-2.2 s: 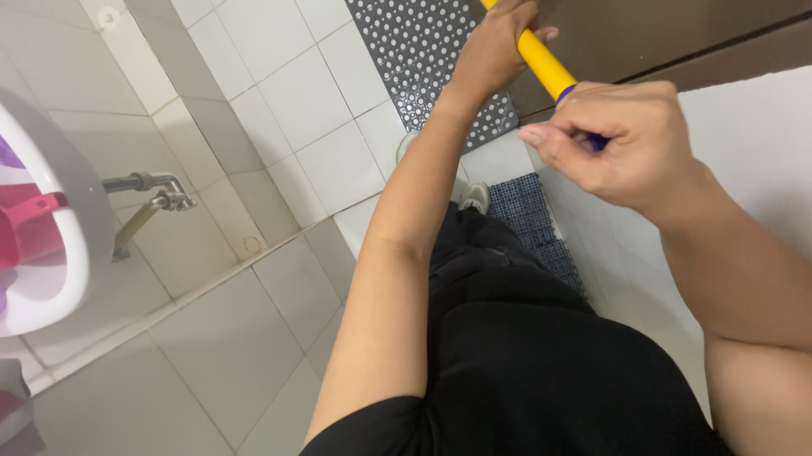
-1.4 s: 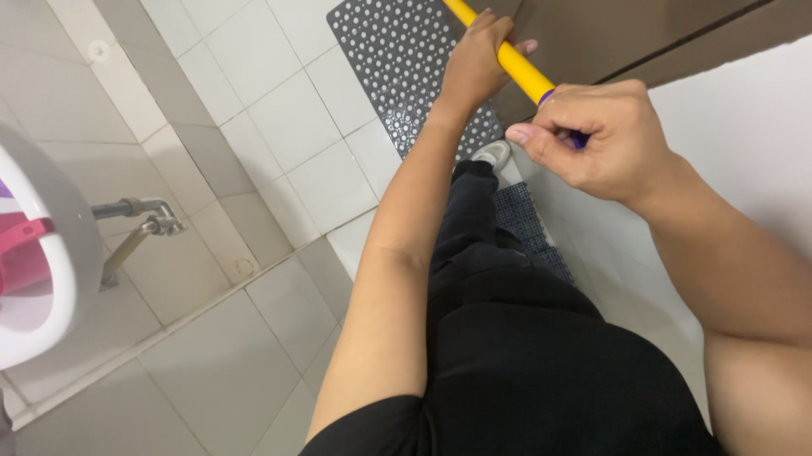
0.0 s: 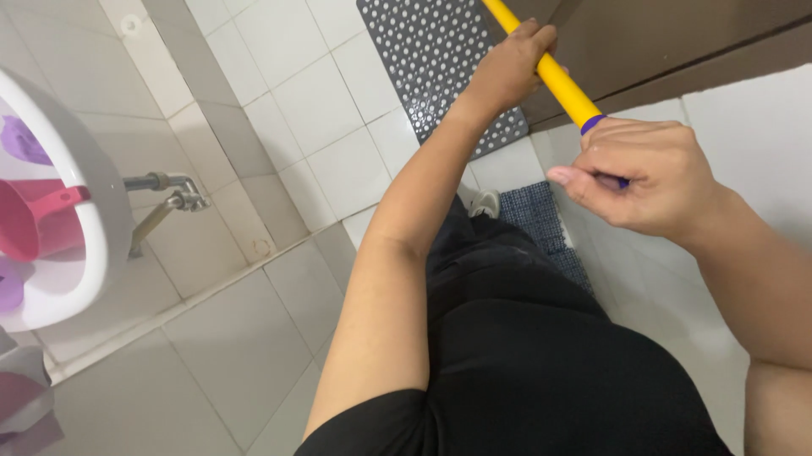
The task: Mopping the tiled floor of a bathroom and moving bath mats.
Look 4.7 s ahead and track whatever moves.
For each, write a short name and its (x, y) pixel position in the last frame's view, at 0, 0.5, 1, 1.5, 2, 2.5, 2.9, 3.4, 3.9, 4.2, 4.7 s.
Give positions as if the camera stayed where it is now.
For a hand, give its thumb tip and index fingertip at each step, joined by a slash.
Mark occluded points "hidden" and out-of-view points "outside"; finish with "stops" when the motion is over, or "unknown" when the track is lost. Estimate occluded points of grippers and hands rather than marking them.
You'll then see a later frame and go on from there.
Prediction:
yellow-handled string mop: (548, 70) (522, 72) (470, 20) (450, 39) (447, 77) (431, 94) (440, 90) (449, 89) (458, 95) stops
left hand: (566, 67)/(547, 47) (555, 81)/(535, 61) (524, 83)/(512, 63) (435, 133)/(433, 130) (414, 129)/(418, 130) (420, 152)/(416, 153) (427, 151)/(423, 155) (432, 154)/(428, 156) (434, 156)/(430, 159) (442, 143)/(438, 145) (454, 124)/(449, 128)
right hand: (556, 173)/(590, 183) (529, 204)/(559, 208) (499, 178)/(517, 183) (481, 164)/(486, 129) (455, 161)/(468, 142) (436, 177)/(439, 169) (441, 180)/(449, 170) (451, 180)/(459, 169) (457, 178)/(464, 166) (457, 177)/(465, 167) (464, 172)/(469, 164)

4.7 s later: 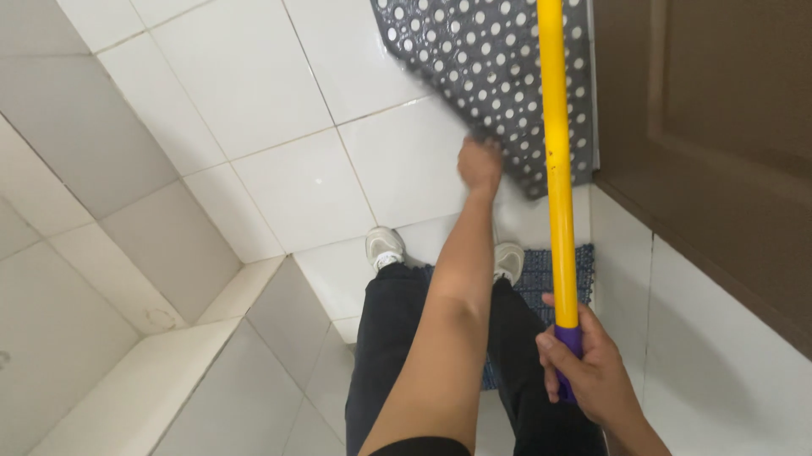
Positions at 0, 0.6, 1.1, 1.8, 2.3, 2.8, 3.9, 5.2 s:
yellow-handled string mop: (557, 158) (618, 162) (614, 153) (625, 137) (603, 177) (668, 338) (671, 359) outside
gray perforated bath mat: (497, 70) (508, 72) (493, 42) (498, 29) (494, 68) (480, 74) (437, 121) outside
left hand: (490, 139)/(479, 141) (484, 148)/(474, 149) (485, 149)/(472, 152) (479, 184)/(455, 150) (471, 191)/(476, 206) (409, 106)/(423, 108) (344, 65)/(367, 83) outside
right hand: (542, 339)/(545, 301) (597, 354)/(598, 312) (601, 368)/(601, 325) (603, 353)/(603, 305) outside/(626, 415) outside outside outside

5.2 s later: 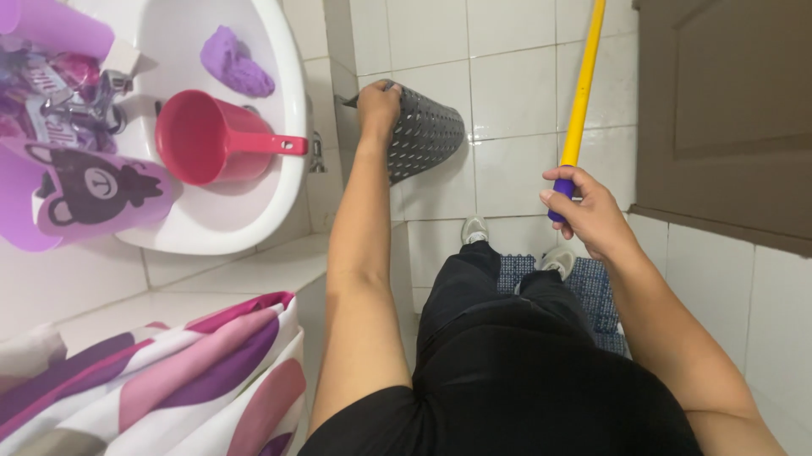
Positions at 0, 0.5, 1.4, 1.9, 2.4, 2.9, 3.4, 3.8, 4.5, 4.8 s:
yellow-handled string mop: (584, 86) (635, 92) (745, 201) (788, 240) (781, 244) (771, 234) (781, 239) (803, 246) (745, 226) (668, 267)
gray perforated bath mat: (416, 132) (458, 151) (556, 188) (520, 204) (403, 212) (392, 216) (391, 209) (420, 206) (482, 334) (482, 334)
left hand: (398, 87)/(393, 86) (402, 131)/(402, 131) (529, 170)/(524, 176) (481, 180)/(487, 176) (342, 213)/(343, 203) (355, 265)/(353, 261) (394, 293)/(388, 290) (449, 267)/(424, 278) (682, 256)/(676, 229) (645, 309)/(652, 278)
right hand: (544, 197)/(545, 179) (605, 200)/(607, 166) (573, 253)/(568, 227) (594, 237)/(595, 207) (610, 254)/(611, 224) (626, 261)/(626, 231) (629, 272)/(629, 239) (629, 272)/(629, 244) (618, 355)/(642, 307) (592, 427)/(608, 378)

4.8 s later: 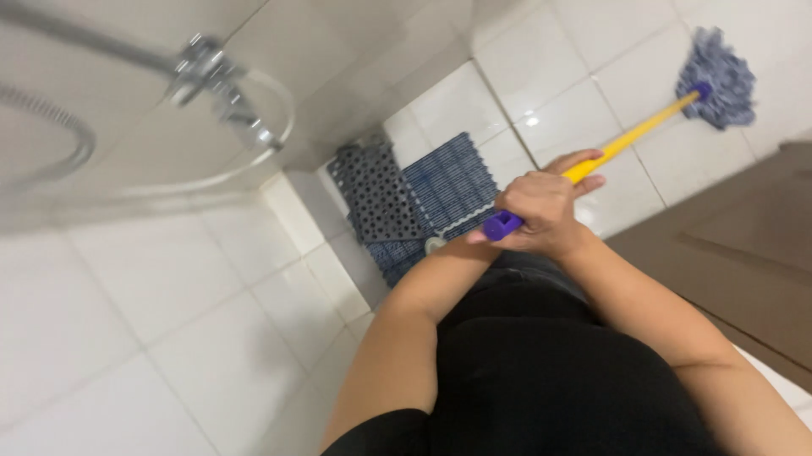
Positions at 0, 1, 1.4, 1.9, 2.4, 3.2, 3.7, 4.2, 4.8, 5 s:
yellow-handled string mop: (624, 141) (624, 93) (624, 169) (575, 303) (496, 437) (538, 162) (513, 242) (464, 411) outside outside
left hand: (571, 199)/(595, 176) (576, 142)/(626, 100) (571, 229)/(577, 211) (547, 330)/(539, 302) (505, 425)/(494, 399) (539, 200)/(525, 192) (495, 271)/(497, 257) (460, 418)/(456, 388) outside/(431, 436) (453, 441)/(441, 422)
right hand: (474, 234)/(512, 209) (539, 176)/(549, 175) (498, 277)/(509, 278) (464, 413)/(474, 426) outside (458, 332)/(452, 320) (414, 412)/(419, 419) outside outside outside

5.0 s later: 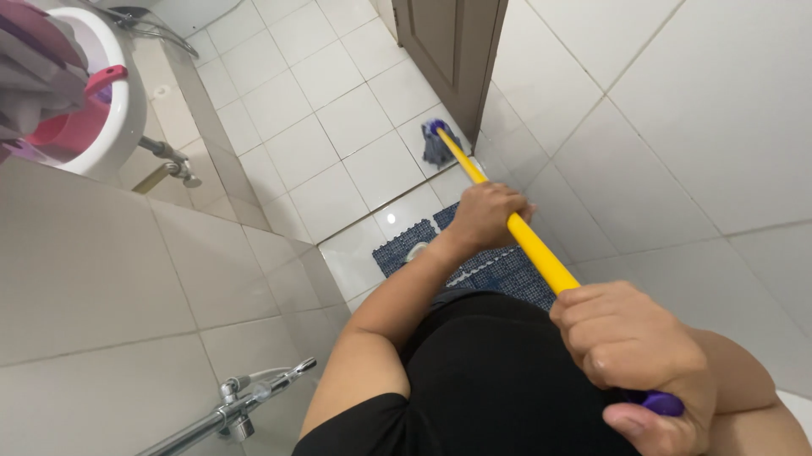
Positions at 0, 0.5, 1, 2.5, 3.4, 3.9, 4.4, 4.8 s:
yellow-handled string mop: (507, 213) (449, 173) (431, 175) (450, 118) (338, 40) (313, 13) outside outside
red plastic water dipper: (76, 120) (76, 120) (76, 120) (76, 120) (76, 120) (76, 120) (65, 106) (72, 98)
left hand: (533, 209)/(515, 217) (477, 176)/(467, 184) (469, 192)/(456, 203) (498, 164)/(490, 163) (377, 86)/(371, 85) (354, 65)/(346, 42) (114, 105)/(83, 121) (98, 127)/(91, 136)
right hand: (606, 409)/(628, 383) (518, 235)/(521, 247) (507, 257)/(522, 248) (512, 158)/(504, 158) (347, 78)/(347, 75) (331, 17)/(331, 15) (265, 16)/(270, 9) outside

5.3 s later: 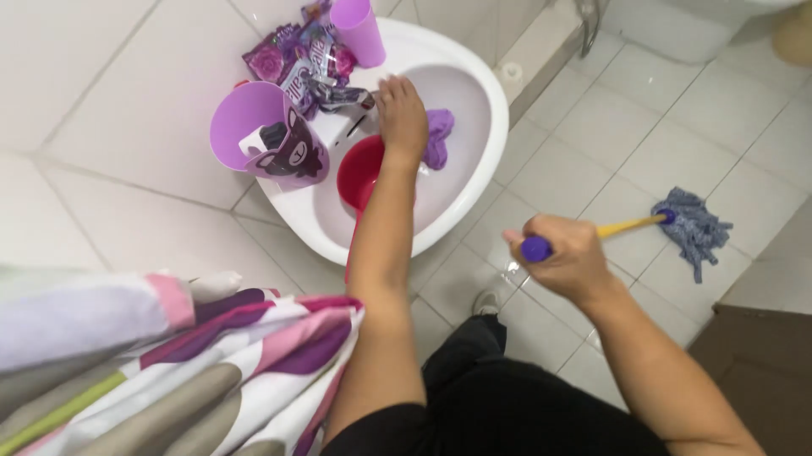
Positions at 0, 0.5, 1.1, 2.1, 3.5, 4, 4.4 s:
yellow-handled string mop: (622, 227) (624, 189) (660, 191) (657, 184) (651, 174) (649, 178) (637, 172)
white soap bar: hidden hidden (396, 171) (405, 147) (405, 147) (405, 147) (403, 155)
left hand: (408, 100)/(402, 81) (389, 85)/(376, 72) (380, 156)/(382, 147) (332, 94)/(332, 85) (326, 80)/(328, 68) (330, 83)/(329, 73) (399, 167)/(389, 159)
right hand: (507, 238)/(533, 247) (532, 206)/(558, 212) (544, 194)/(575, 198) (543, 197)/(576, 202) (543, 197)/(575, 204) (536, 197)/(568, 201) (521, 189)/(552, 191)

